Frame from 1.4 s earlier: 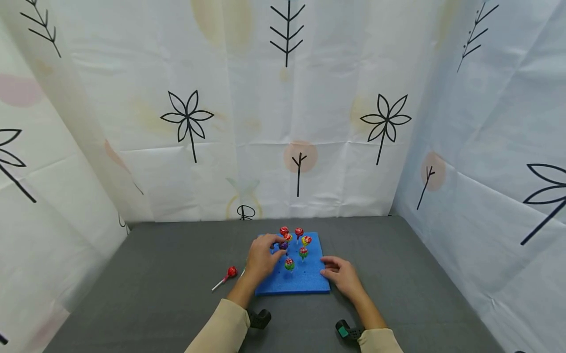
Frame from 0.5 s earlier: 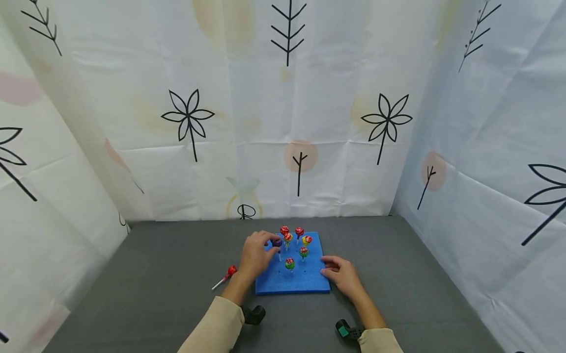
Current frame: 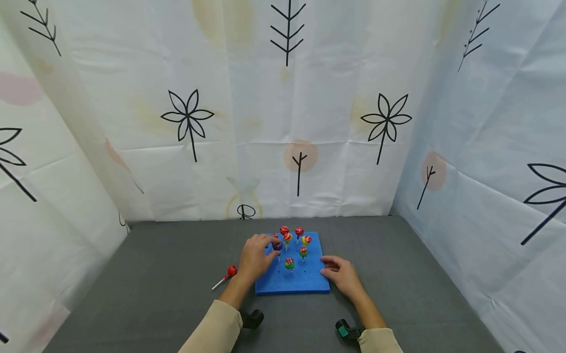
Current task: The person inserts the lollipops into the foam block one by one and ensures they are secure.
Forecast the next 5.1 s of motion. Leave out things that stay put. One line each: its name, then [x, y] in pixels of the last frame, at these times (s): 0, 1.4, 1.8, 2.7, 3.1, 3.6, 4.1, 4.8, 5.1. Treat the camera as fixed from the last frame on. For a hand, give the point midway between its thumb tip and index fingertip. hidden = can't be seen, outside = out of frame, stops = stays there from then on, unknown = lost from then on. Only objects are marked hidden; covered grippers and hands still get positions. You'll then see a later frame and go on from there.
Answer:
left hand: [278, 248] [269, 250] [259, 255] [243, 267] [239, 267] [237, 271] [237, 271] [239, 268] [241, 267]

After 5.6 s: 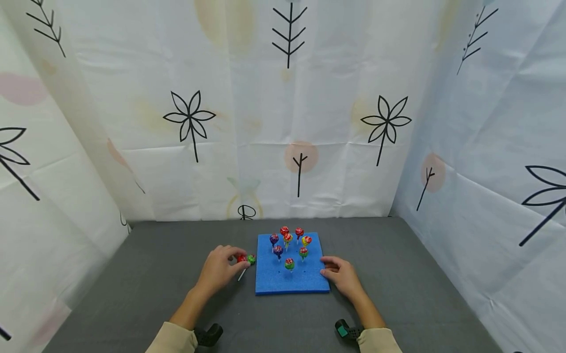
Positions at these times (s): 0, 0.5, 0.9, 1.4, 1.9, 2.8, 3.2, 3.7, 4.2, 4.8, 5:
red lollipop: [241, 259] [247, 254] [253, 250] [264, 249] [277, 251] [298, 257] [300, 257] [302, 258] stops
left hand: [246, 262] [251, 256] [256, 252] [267, 249] [277, 252] [300, 259] [303, 259] [305, 260] stops

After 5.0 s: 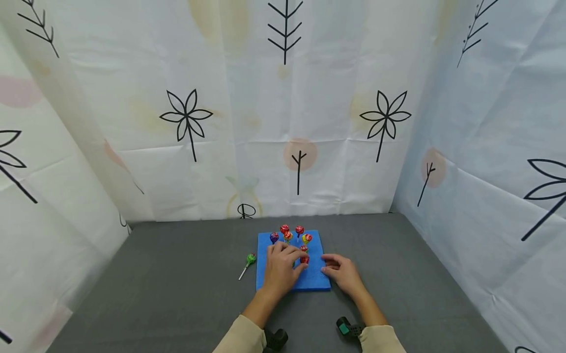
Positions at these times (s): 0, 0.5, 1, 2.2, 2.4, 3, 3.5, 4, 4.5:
left hand: [308, 261] [307, 261] [303, 263] [260, 259] [258, 259] [254, 258] stops

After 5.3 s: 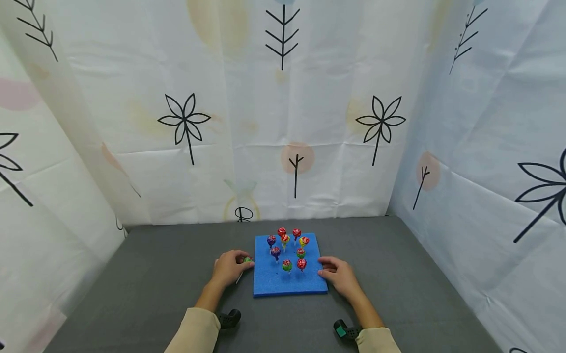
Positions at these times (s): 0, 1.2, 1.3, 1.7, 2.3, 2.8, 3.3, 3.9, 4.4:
green lollipop: [248, 260] [247, 250] [247, 249] [251, 248] [257, 252] [260, 256] [264, 259] [272, 260] [276, 262]
left hand: [249, 262] [249, 251] [249, 250] [253, 248] [257, 252] [260, 257] [264, 260] [272, 261] [276, 262]

